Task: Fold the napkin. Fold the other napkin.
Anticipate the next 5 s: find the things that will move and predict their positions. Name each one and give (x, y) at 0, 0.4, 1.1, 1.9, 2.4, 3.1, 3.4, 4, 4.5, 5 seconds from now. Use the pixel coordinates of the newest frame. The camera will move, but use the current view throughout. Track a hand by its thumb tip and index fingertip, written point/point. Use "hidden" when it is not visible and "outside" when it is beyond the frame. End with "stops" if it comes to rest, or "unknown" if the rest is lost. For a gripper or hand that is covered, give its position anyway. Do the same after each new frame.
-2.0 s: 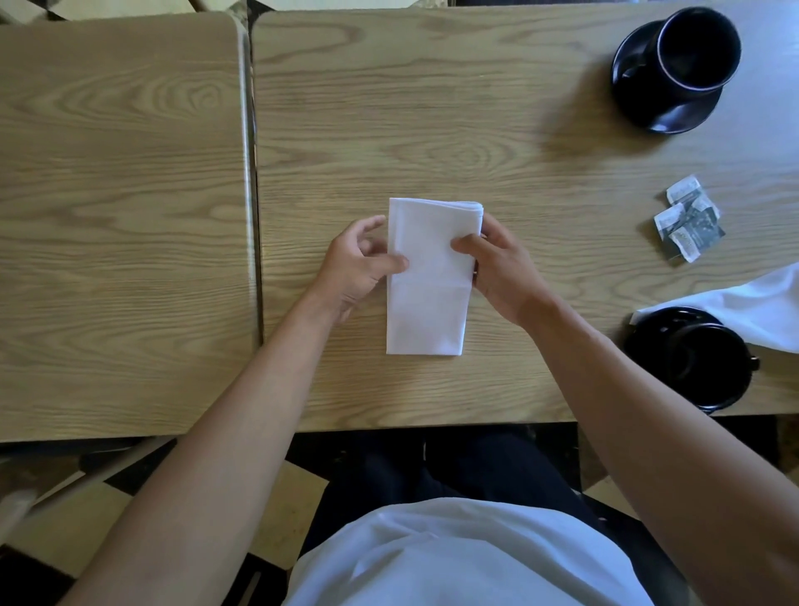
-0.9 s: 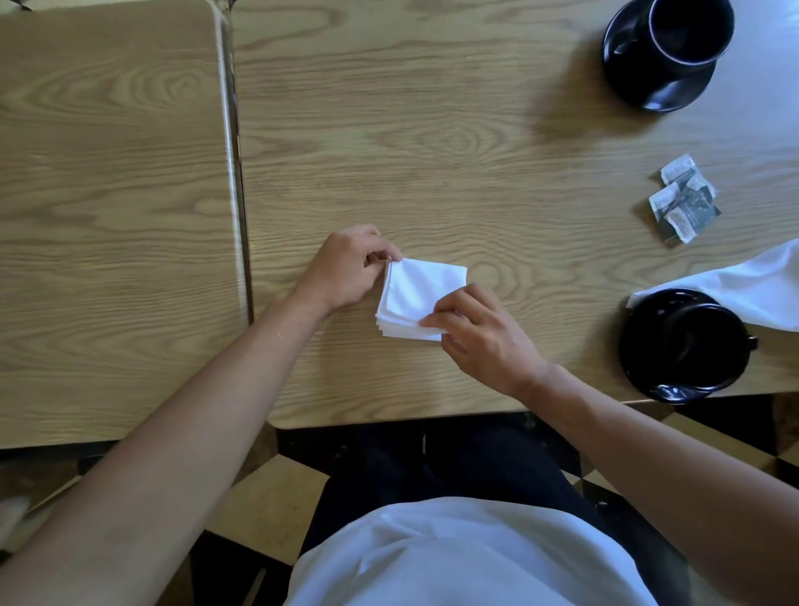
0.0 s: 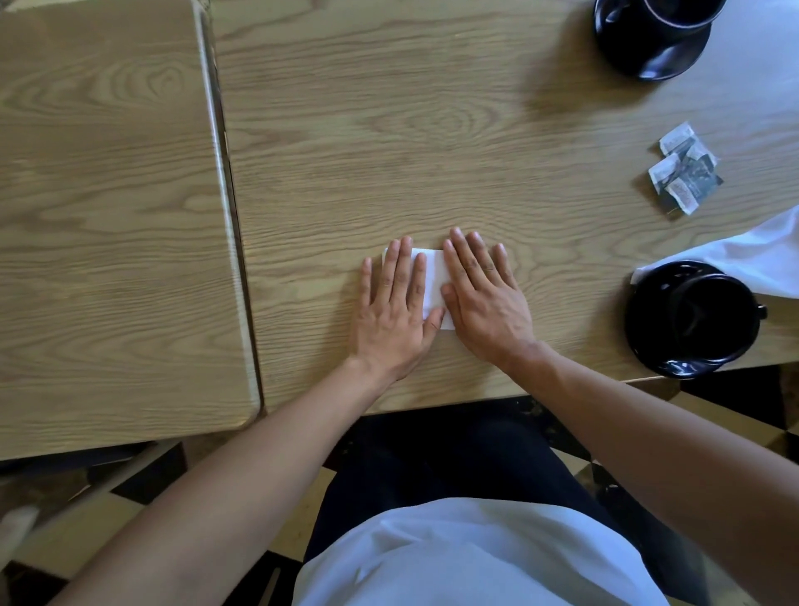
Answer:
white cloth napkin: (431, 287) (432, 286) (425, 293) (470, 249) (506, 94) (502, 42) stops
white cloth napkin: (753, 259) (753, 259) (753, 259) (753, 259) (753, 259) (753, 259) (753, 259) (753, 259) (753, 259) (786, 234)
left hand: (435, 304)/(414, 258) (437, 305)/(417, 254) (398, 276)/(394, 255) (452, 208)/(442, 211) (470, 61)/(467, 88) (485, 38)/(458, 8) (499, 57)/(458, 25) (593, 157)/(550, 122) outside/(769, 262) outside
right hand: (452, 285)/(456, 246) (450, 286)/(454, 243) (462, 284)/(465, 262) (522, 207)/(512, 244) (558, 52)/(540, 78) (536, 44)/(549, 6) (556, 48)/(560, 25) (642, 152)/(649, 124) outside outside

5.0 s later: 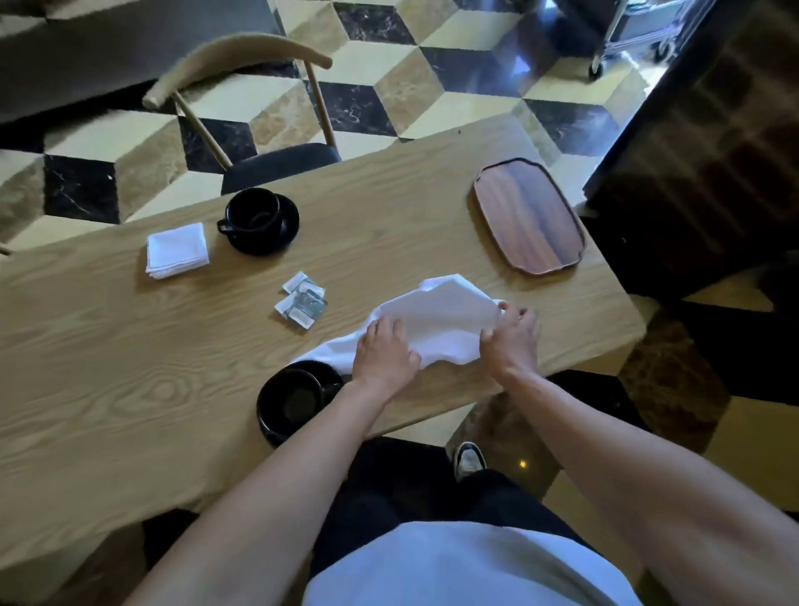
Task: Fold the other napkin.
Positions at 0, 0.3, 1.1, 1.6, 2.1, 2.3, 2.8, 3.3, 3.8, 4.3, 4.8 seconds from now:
white cloth napkin: (431, 322) (438, 326) (462, 308) (460, 156) (468, 16) (474, 26) (423, 70) (439, 63) (465, 282) (451, 280) (445, 283)
left hand: (410, 352)/(396, 324) (421, 338)/(403, 291) (451, 273)/(446, 287) (473, 71)/(429, 112) (381, 26)/(342, 64) (314, 52)/(313, 64) outside (275, 119)/(293, 117) (389, 359)/(391, 380) (342, 291)/(353, 301) (330, 264)/(334, 268)
right hand: (493, 333)/(502, 313) (509, 308)/(501, 302) (496, 233)/(473, 211) outside/(540, 11) outside outside outside outside (603, 251)/(609, 271) (538, 199)/(540, 210) (508, 186)/(508, 193)

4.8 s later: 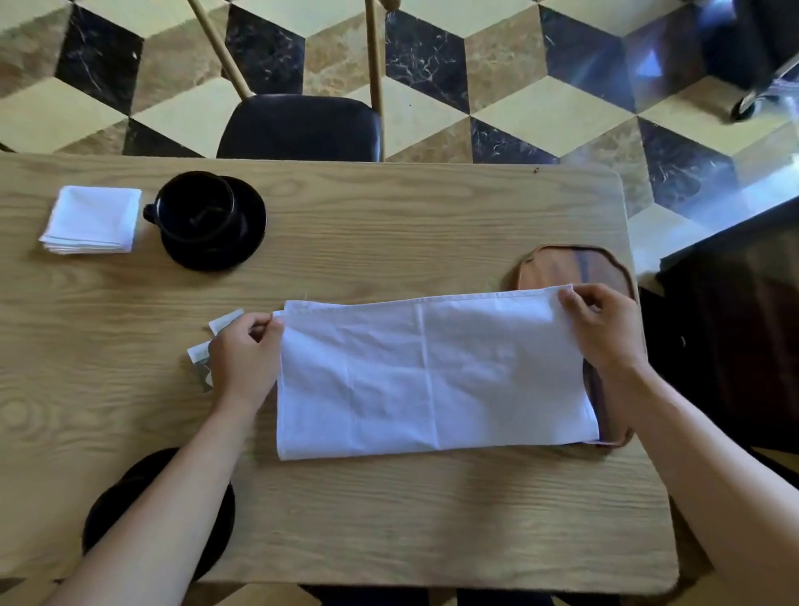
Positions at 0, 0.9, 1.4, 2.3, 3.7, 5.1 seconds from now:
white cloth napkin: (431, 375) (430, 373) (429, 371) (426, 345) (421, 323) (424, 323)
left hand: (275, 318)/(280, 324) (284, 309)/(288, 294) (285, 305)/(285, 310) (248, 287)/(259, 288) (367, 321)/(354, 283) (388, 335)/(361, 288)
right hand: (566, 290)/(561, 297) (565, 295)/(564, 296) (562, 298)/(561, 295) (612, 283)/(608, 284) (469, 299)/(475, 267) (511, 300)/(541, 262)

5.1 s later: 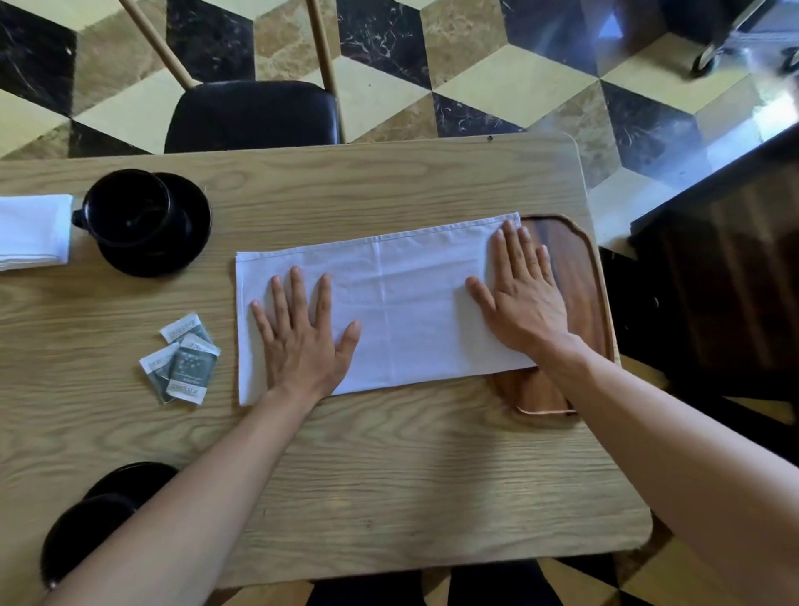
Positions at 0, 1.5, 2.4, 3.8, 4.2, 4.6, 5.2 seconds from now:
white cloth napkin: (387, 310) (400, 349) (380, 417) (313, 346) (312, 347) (301, 347) (309, 338)
left hand: (352, 325)/(319, 279) (514, 421)/(515, 426) (420, 586)/(404, 537) (219, 366)/(219, 368) (208, 362)/(214, 369) (286, 377)/(271, 353) (363, 393)/(302, 367)
right hand: (473, 278)/(501, 236) (512, 421)/(509, 412) (542, 427)/(517, 402) (310, 258)/(318, 264) (307, 254)/(317, 253) (300, 330)/(288, 307) (347, 365)/(337, 307)

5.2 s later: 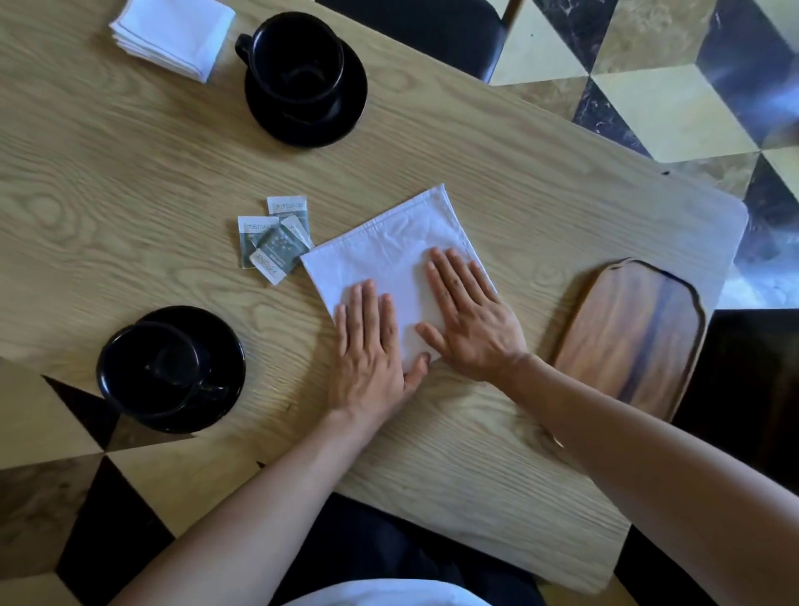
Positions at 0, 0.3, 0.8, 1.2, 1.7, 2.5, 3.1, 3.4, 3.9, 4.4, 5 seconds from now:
white cloth napkin: (402, 277) (401, 283) (406, 290) (430, 328) (424, 390) (430, 386) (430, 363) (431, 352) (430, 347) stops
left hand: (422, 350)/(379, 298) (393, 345)/(363, 306) (362, 382)/(360, 383) (353, 394)/(353, 397) (327, 438)/(325, 430) (328, 425)/(340, 416) (344, 345)/(338, 357) (354, 318)/(347, 325) (358, 315)/(347, 318) (419, 352)/(421, 310) (423, 358)/(421, 305)
right hand: (421, 318)/(439, 261) (482, 301)/(493, 267) (499, 322)/(498, 334) (498, 392)/(501, 399) (473, 478)/(477, 476) (501, 456)/(496, 444) (514, 370)/(512, 376) (516, 351)/(516, 360) (511, 348)/(513, 352) (439, 346)/(451, 312) (449, 354)/(468, 314)

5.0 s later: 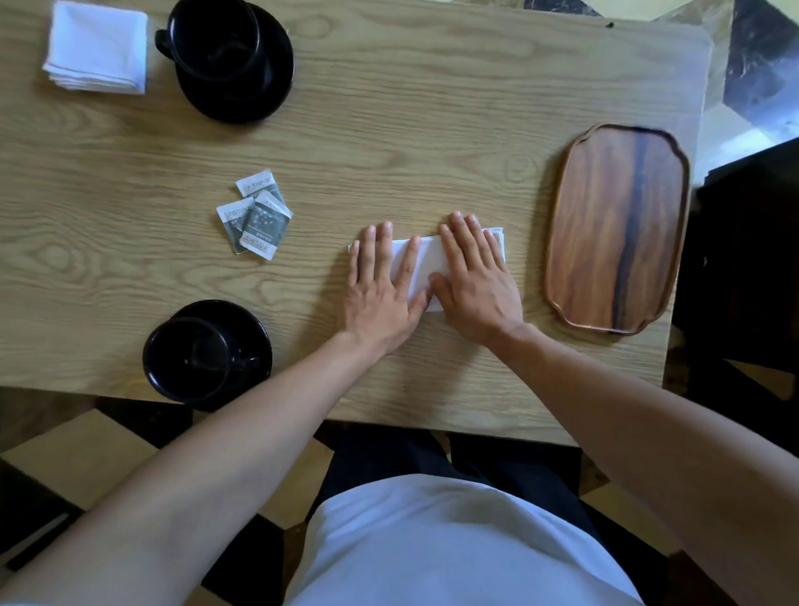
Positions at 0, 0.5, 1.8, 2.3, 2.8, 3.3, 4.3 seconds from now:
white cloth napkin: (424, 271) (433, 278) (416, 291) (422, 287) (423, 292) (427, 268) (426, 292)
left hand: (423, 286)/(407, 238) (380, 265)/(375, 254) (379, 275)/(366, 249) (404, 286)/(398, 259) (395, 290)/(404, 284) (399, 287)/(408, 260) (417, 311)/(404, 269)
right hand: (445, 274)/(452, 232) (481, 282)/(502, 276) (434, 286)/(444, 277) (439, 285)/(432, 257) (454, 288)/(444, 261) (460, 281)/(445, 265) (449, 300)/(447, 267)

